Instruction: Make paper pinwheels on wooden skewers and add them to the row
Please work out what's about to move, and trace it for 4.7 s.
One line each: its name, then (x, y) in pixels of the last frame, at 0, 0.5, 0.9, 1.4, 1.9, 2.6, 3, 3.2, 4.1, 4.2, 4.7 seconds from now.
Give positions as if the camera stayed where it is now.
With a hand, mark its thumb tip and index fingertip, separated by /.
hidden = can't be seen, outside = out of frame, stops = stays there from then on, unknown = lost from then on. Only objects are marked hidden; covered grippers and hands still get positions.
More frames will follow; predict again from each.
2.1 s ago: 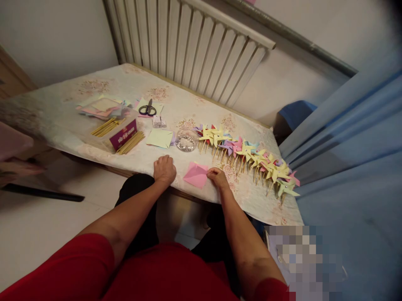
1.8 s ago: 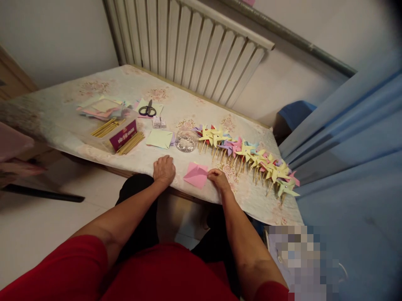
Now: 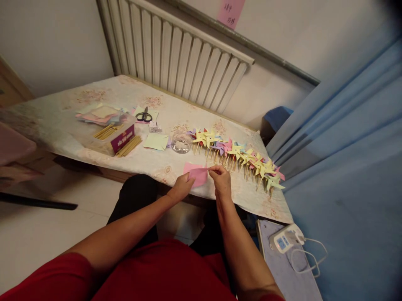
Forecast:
pink pinwheel paper: (196, 174) (200, 177) (199, 171) stops
left hand: (195, 178)/(197, 179) (201, 177)/(203, 171) (197, 171)/(201, 165) (200, 170)/(203, 162) (203, 172)/(206, 169) stops
right hand: (210, 170)/(210, 170) (210, 179)/(211, 177) (221, 179)/(222, 174) (207, 187)/(203, 181) (207, 185)/(205, 181) (206, 179)/(206, 184) (206, 180)/(204, 184) stops

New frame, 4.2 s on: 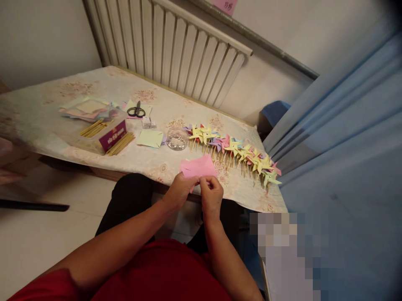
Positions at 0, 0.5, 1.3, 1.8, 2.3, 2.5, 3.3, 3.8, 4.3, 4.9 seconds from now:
pink pinwheel paper: (199, 169) (199, 169) (199, 177) (201, 176) stops
left hand: (200, 178)/(196, 184) (201, 178)/(198, 180) (199, 186)/(204, 178) (202, 184)/(203, 178) (202, 177)/(201, 178) (202, 176)/(201, 177) (199, 174)/(199, 174) (200, 175)/(197, 176) (201, 177)/(195, 182) (201, 177)/(197, 183)
right hand: (202, 178)/(200, 183) (201, 179)/(199, 183) (202, 179)/(201, 174) (202, 178)/(203, 170) (203, 173)/(205, 168) (202, 173)/(204, 169) (217, 178)/(216, 178) (206, 194)/(203, 186) (203, 187)/(201, 185) (203, 181)/(203, 186)

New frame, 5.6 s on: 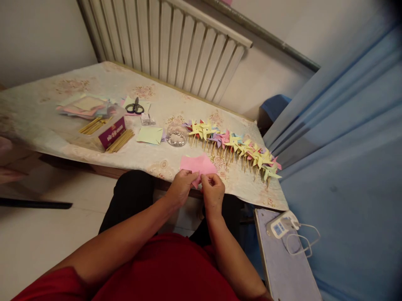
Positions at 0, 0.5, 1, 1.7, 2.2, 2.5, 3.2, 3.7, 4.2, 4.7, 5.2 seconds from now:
left hand: (201, 173)/(197, 180) (201, 174)/(196, 180) (201, 174)/(197, 180) (201, 177)/(198, 179) (202, 182)/(198, 184) (201, 183)/(196, 187) (201, 173)/(201, 177) (204, 176)/(203, 177) (203, 172)/(200, 175) (200, 170)/(199, 172) (199, 170)/(194, 174)
right hand: (203, 175)/(203, 181) (203, 174)/(204, 181) (203, 175)/(203, 180) (213, 172)/(213, 175) (204, 179)/(203, 177) (203, 181)/(203, 180) (205, 176)/(206, 178) (205, 171)/(206, 175) (203, 171)/(203, 172) (209, 175)/(207, 175) (207, 188)/(201, 180)

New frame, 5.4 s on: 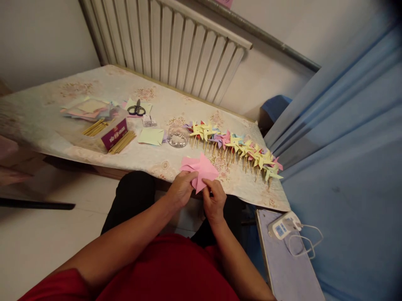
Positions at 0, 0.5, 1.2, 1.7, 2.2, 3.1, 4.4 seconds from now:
pink pinwheel paper: (199, 171) (200, 171) (199, 170) (198, 171) (198, 171) (198, 172) (200, 186)
left hand: (201, 172)/(196, 178) (202, 176)/(200, 180) (203, 174)/(198, 181) (203, 175)/(199, 183) (201, 175)/(199, 181) (199, 174)/(196, 179) (199, 189)/(197, 187)
right hand: (206, 186)/(201, 180) (204, 179)/(202, 183) (204, 178)/(204, 182) (204, 178)/(204, 182) (203, 178)/(202, 182) (205, 178)/(204, 182) (203, 187)/(208, 192)

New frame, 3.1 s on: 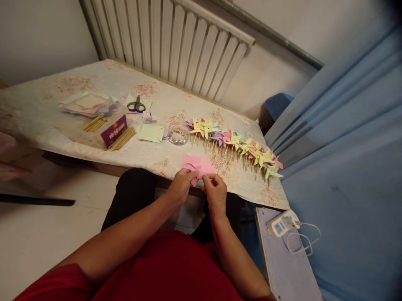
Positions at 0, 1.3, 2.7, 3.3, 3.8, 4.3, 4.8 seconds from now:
pink pinwheel paper: (199, 170) (201, 184) (198, 176) (196, 173) stops
left hand: (200, 172)/(197, 177) (199, 186)/(197, 184) (200, 175)/(198, 176) (197, 171)/(196, 171) (200, 172)/(196, 174) stops
right hand: (205, 176)/(205, 179) (204, 184)/(208, 190) (201, 175)/(200, 178) (215, 183)/(213, 178) (203, 187)/(199, 180) (202, 179)/(200, 183) (202, 177)/(201, 182)

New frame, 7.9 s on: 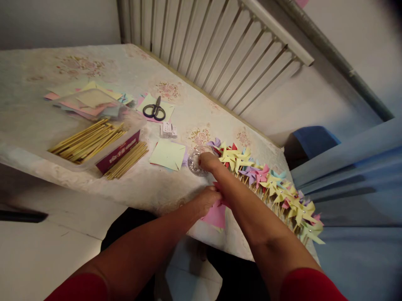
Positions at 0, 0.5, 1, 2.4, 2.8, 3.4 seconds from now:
pink pinwheel paper: (219, 199) (222, 195) (228, 192) (231, 186) stops
small metal pin: hidden (200, 156) (245, 209) hidden hidden (234, 192)
left hand: (228, 198)/(224, 196) (228, 198)/(226, 197) (227, 194)/(220, 193) (231, 187)/(225, 188) stops
right hand: (202, 165)/(201, 164) (205, 159)/(202, 160) (249, 210)/(248, 212) (240, 224)/(234, 225) (244, 223)/(242, 226) (237, 194)/(234, 195)

